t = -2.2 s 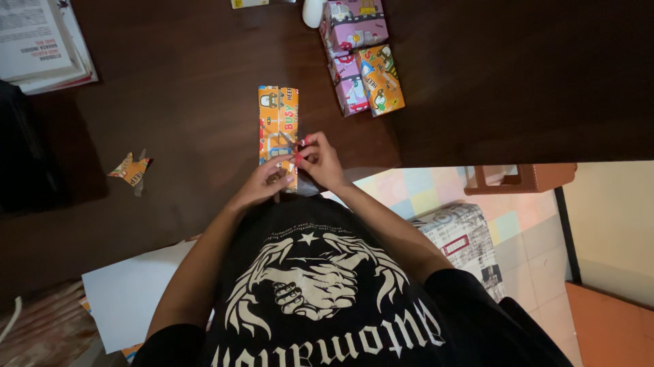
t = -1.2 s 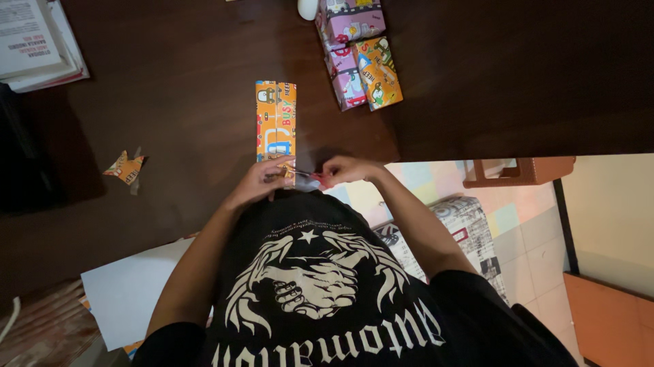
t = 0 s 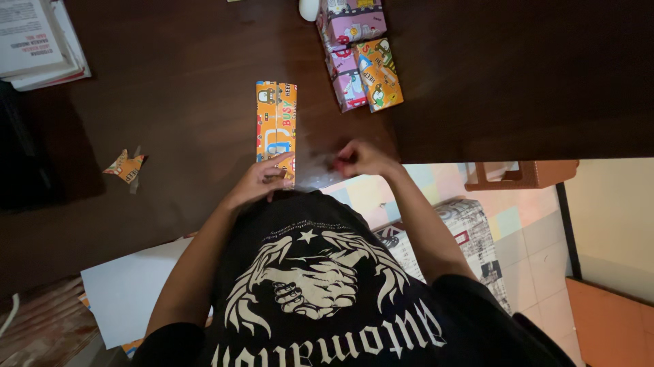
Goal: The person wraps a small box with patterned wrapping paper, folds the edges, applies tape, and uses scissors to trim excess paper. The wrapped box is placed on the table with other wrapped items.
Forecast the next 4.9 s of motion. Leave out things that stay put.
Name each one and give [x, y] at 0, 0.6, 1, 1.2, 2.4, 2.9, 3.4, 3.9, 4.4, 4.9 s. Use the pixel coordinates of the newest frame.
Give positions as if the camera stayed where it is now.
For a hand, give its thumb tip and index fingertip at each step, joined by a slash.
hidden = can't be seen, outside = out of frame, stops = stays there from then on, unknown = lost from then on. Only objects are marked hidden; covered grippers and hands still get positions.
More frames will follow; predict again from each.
red-handled scissors: [336, 163] [337, 130] stops
small roll of clear tape: [285, 173] [285, 172] [286, 172] [285, 171] [260, 165] [262, 164] [267, 177] stops
left hand: [288, 184]/[290, 152] [286, 181]/[288, 149] [286, 179]/[285, 146] [286, 179]/[285, 146] [260, 163]/[248, 137] [261, 164]/[250, 138] [269, 181]/[265, 153] [263, 172]/[255, 150] stops
right hand: [343, 173]/[341, 159] [296, 165]/[294, 154] [295, 157]/[292, 157] [294, 157]/[290, 155] [282, 184]/[280, 146] [280, 178]/[277, 155] [278, 175]/[280, 151] [286, 179]/[287, 175] [281, 174]/[287, 174] [279, 178]/[286, 168]

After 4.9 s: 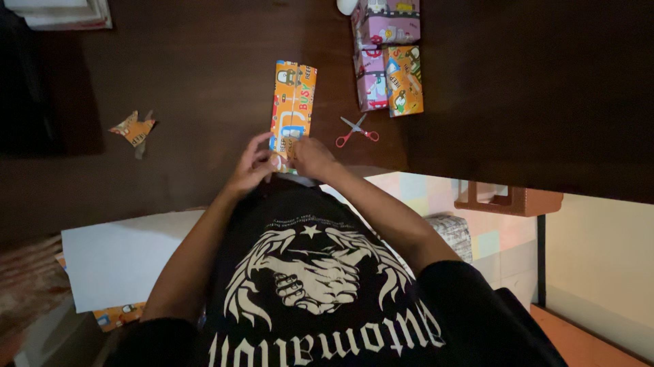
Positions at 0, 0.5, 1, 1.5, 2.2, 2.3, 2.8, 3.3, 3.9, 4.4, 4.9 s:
red-handled scissors: [356, 128] [356, 128] [356, 128] [356, 128] [356, 128] [356, 128] [356, 128] [359, 135] [353, 136] [362, 150] [372, 159]
small roll of clear tape: [278, 161] [276, 162] [272, 161] [293, 166] [290, 157] [294, 159] [291, 156] [296, 160] [313, 154] [324, 139] [329, 160]
left hand: [276, 161]/[270, 135] [275, 161]/[270, 136] [271, 167]/[261, 133] [296, 180]/[288, 132] [294, 164]/[294, 147] [297, 168]/[297, 146] [302, 166]/[297, 142] [305, 163]/[300, 136] [320, 162]/[321, 142] [332, 157]/[331, 115] [331, 177]/[339, 140]
right hand: [290, 167]/[298, 158] [295, 163]/[297, 151] [312, 150]/[314, 145] [301, 165]/[298, 157] [297, 145]/[301, 143] [298, 143]/[301, 141] [298, 140]/[314, 125] [349, 156]/[373, 142] [351, 153]/[366, 142] [369, 154]/[378, 155] [384, 189]/[388, 176]

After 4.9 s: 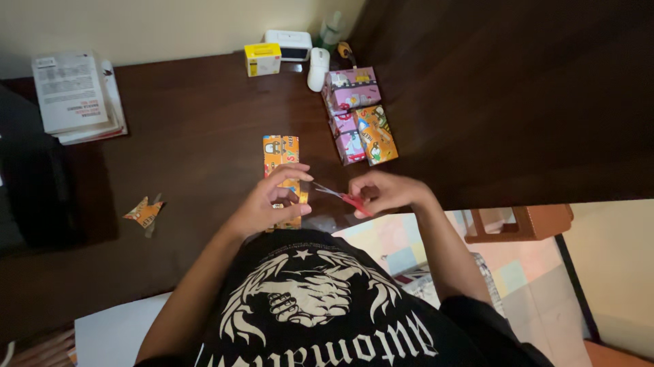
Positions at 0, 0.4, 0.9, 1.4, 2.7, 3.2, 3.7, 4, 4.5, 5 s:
red-handled scissors: [344, 197] [338, 199] [336, 204] [339, 189] [316, 177] stops
small roll of clear tape: [302, 198] [306, 206] [307, 209] [295, 208] [248, 217] [247, 217] [249, 219] [225, 221] [227, 217] [239, 211]
left hand: [306, 212]/[308, 181] [309, 219]/[312, 189] [312, 222]/[315, 192] [300, 217]/[299, 182] [256, 225]/[238, 192] [255, 227]/[239, 197] [257, 226]/[241, 196] [237, 228]/[219, 196] [238, 224]/[229, 210] [243, 219]/[240, 207]
right hand: [358, 219]/[360, 208] [352, 217]/[362, 209] [347, 217]/[360, 213] [344, 208]/[352, 189] [286, 220]/[285, 219] [278, 221]/[286, 222] [285, 220]/[297, 212] [283, 218]/[297, 211] [287, 219]/[294, 211] [250, 220]/[242, 202]

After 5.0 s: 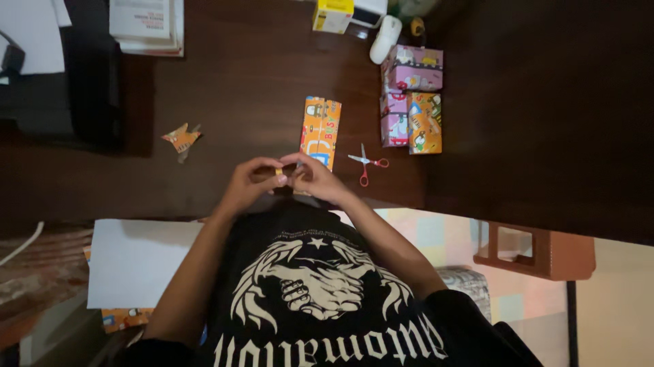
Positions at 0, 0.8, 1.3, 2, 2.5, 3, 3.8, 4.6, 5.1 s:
long box in orange patterned wrapping paper: [319, 143] [319, 143] [319, 143] [319, 143] [319, 143] [319, 143] [316, 132] [385, 96] [383, 118]
small roll of clear tape: [279, 173] [285, 176] [287, 177] [246, 152] [217, 170] [214, 162] [217, 169] stops
left hand: [280, 181]/[280, 168] [259, 155]/[269, 154] [279, 168]/[283, 169] [224, 181]/[220, 166] [233, 218]/[219, 200] [210, 227]/[189, 213] [297, 135]/[285, 125] [361, 101]/[353, 56] [344, 112]/[347, 78]
right hand: [287, 184]/[283, 163] [280, 187]/[286, 178] [282, 188]/[287, 175] [241, 163]/[256, 152] [228, 183]/[218, 160] [221, 180]/[221, 151] [333, 146]/[340, 141] [403, 111]/[431, 81] [401, 140]/[430, 136]

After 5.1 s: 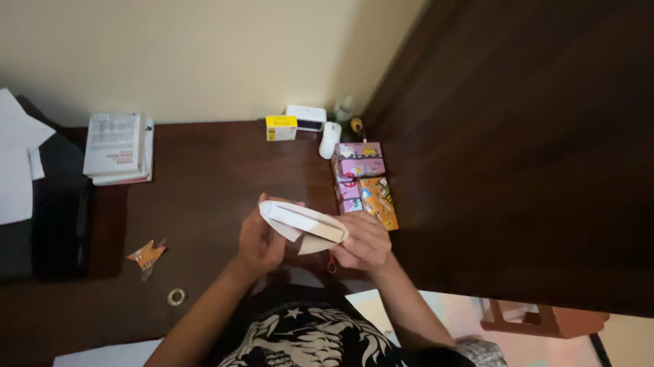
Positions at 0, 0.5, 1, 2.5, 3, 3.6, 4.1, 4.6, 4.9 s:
long box in orange patterned wrapping paper: [304, 226] [309, 239] [309, 239] [319, 222] [313, 228] [308, 236] [299, 244] stops
left hand: [281, 225]/[273, 199] [284, 221]/[271, 195] [289, 221]/[273, 197] [299, 230]/[307, 207] [303, 219]/[309, 200] [308, 204]/[310, 192] [300, 206]/[297, 211] [303, 214]/[294, 215] [301, 201]/[302, 200]
right hand: [329, 240]/[344, 234] [332, 248]/[337, 242] [334, 248]/[337, 240] [342, 228]/[342, 211] [336, 218]/[333, 201] [322, 206]/[323, 195] [311, 209]/[312, 208] [307, 220]/[310, 221] [306, 212]/[312, 217]

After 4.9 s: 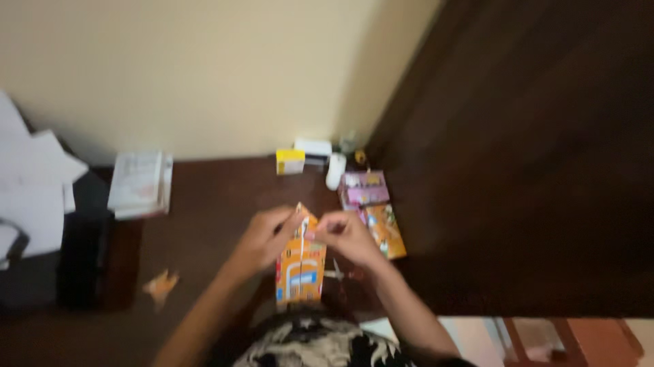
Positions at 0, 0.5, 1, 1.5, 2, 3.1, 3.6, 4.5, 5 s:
long box in orange patterned wrapping paper: [300, 261] [305, 257] [301, 256] [305, 262] [312, 261] [307, 271] stops
left hand: [302, 217]/[303, 217] [295, 230]/[298, 229] [298, 224]/[300, 221] [303, 241]/[305, 247] [305, 198]/[307, 205] [294, 230]/[300, 224] [304, 242]/[308, 232] [307, 227]/[309, 220] [304, 236]/[304, 221]
right hand: [308, 230]/[313, 234] [317, 226]/[319, 226] [313, 226]/[311, 223] [315, 243]/[318, 242] [319, 200]/[320, 199] [319, 228]/[312, 220] [325, 235]/[317, 231] [319, 221]/[317, 224] [315, 239]/[319, 212]

